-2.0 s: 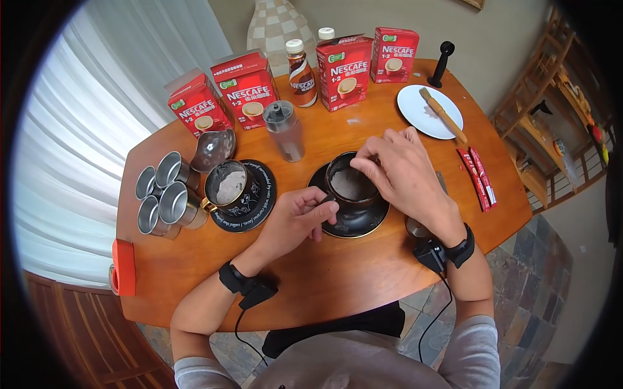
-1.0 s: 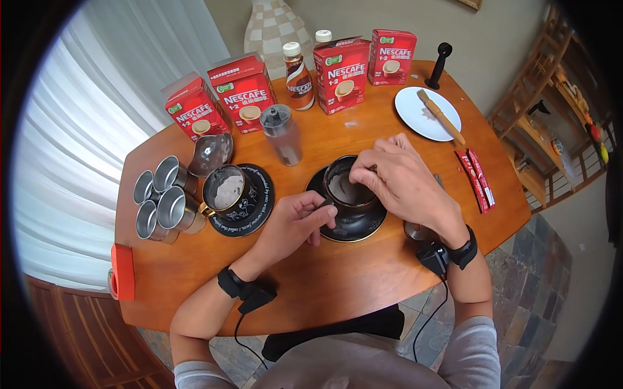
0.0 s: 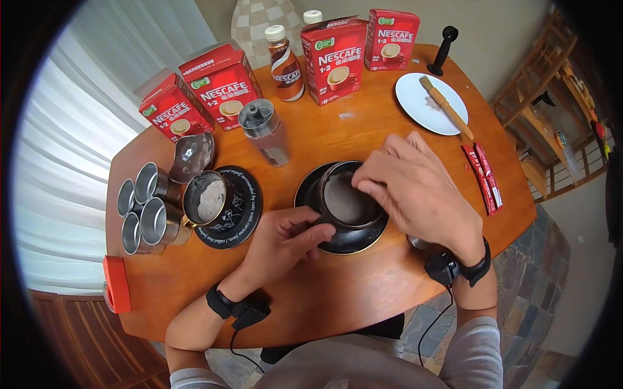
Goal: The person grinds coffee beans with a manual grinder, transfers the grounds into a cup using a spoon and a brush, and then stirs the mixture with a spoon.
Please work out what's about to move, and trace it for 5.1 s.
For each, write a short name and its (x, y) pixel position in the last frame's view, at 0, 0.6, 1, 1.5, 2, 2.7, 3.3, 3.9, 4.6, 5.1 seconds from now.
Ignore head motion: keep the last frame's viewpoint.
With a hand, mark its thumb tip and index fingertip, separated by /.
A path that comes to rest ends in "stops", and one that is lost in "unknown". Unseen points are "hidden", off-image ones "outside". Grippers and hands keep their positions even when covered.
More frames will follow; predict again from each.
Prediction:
small dark stirring spoon: (376, 183) hidden hidden hidden (385, 201) (373, 188) (364, 181) (363, 188) stops
left hand: (331, 229)/(328, 235) (331, 237)/(323, 236) (330, 236)/(322, 237) (333, 243)/(327, 235) (337, 242)/(324, 237) (328, 228)/(323, 238) (329, 223)/(323, 236) stops
right hand: (365, 190)/(369, 187) (361, 212)/(364, 207) (360, 217)/(363, 213) (370, 215)/(369, 202) (367, 205)/(375, 199) (356, 198)/(359, 191) (350, 191)/(351, 187) (346, 200)/(349, 195) stops

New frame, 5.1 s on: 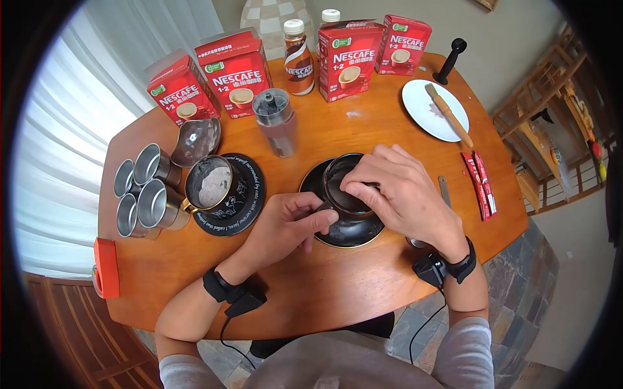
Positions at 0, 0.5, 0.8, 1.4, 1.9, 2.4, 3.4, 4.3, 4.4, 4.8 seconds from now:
small dark stirring spoon: (369, 184) (371, 183) (370, 186) (368, 188) (362, 196) (362, 196) (368, 183) (365, 191) stops
right hand: (354, 193)/(354, 189) (351, 192)/(356, 188) (352, 196)/(354, 190) (349, 196)/(356, 193) (346, 203)/(351, 198) (346, 202)/(351, 198) (350, 192)/(355, 187) (347, 199)/(353, 195) stops

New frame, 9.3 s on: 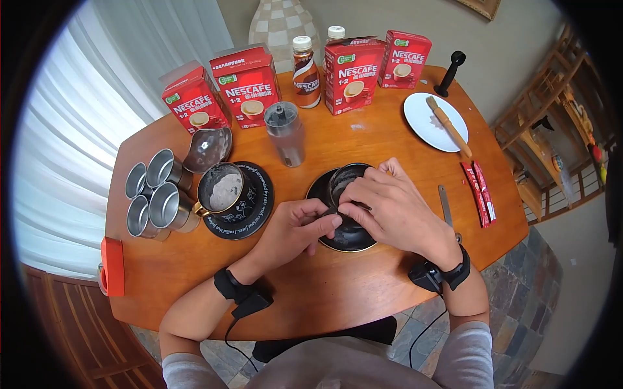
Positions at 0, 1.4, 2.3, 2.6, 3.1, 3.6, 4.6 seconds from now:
small dark stirring spoon: (360, 204) (357, 206) (372, 184) (373, 185) (373, 189) (372, 191) (362, 200)
right hand: (346, 210)/(352, 207) (345, 211)/(351, 207) (355, 189)/(362, 186) (355, 191)/(362, 188) (355, 196)/(360, 192) (355, 197)/(363, 195) (346, 207)/(355, 205)

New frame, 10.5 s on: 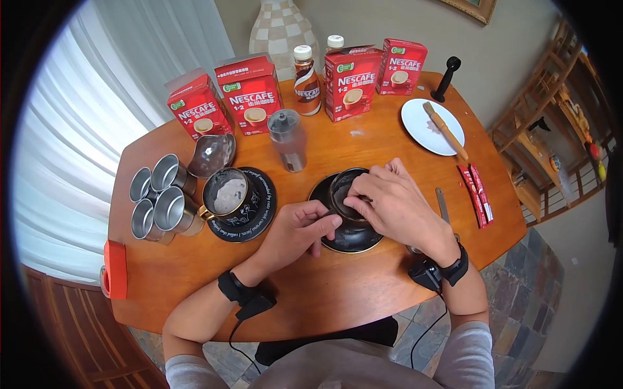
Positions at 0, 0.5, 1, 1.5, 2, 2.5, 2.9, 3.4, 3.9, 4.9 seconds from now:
small dark stirring spoon: (362, 197) (366, 190) (364, 193) (372, 185) (369, 192) (369, 193) (368, 193) (368, 193) (367, 193) hidden

